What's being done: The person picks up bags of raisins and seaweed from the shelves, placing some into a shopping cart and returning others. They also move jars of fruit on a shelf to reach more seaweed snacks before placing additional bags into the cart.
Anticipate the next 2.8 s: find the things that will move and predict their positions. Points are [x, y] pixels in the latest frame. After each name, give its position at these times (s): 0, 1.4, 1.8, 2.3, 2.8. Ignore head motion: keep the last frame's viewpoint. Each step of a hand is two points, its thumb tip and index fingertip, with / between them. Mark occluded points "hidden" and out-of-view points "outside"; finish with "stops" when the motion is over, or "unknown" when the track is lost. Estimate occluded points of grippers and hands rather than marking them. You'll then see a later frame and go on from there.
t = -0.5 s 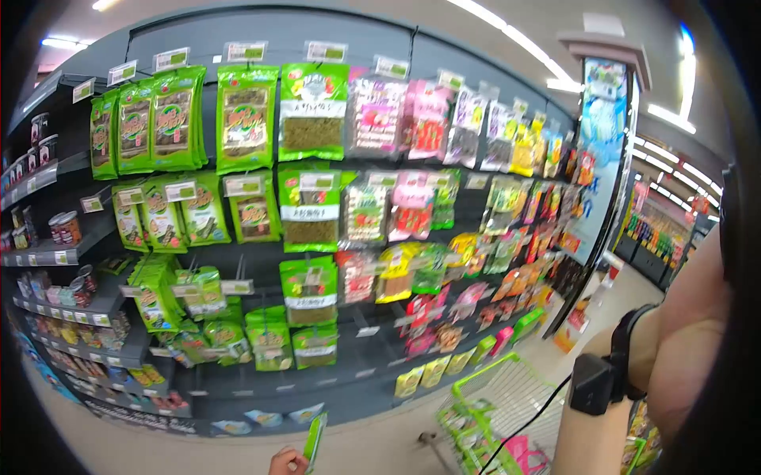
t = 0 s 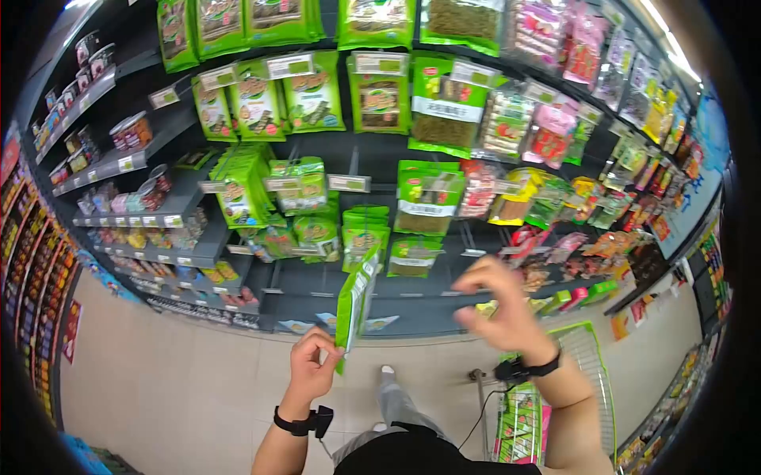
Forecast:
green seaweed bag: [357, 303] [366, 170] [389, 167] [402, 126] [391, 134]
left hand: [340, 350]/[334, 352] [334, 174]/[332, 165] [306, 160]/[312, 156] [312, 223]/[313, 223] [308, 230]/[309, 230]
right hand: [463, 317]/[470, 287] [435, 192]/[436, 179] [379, 187]/[399, 181] [385, 148]/[396, 144] [380, 151]/[385, 148]

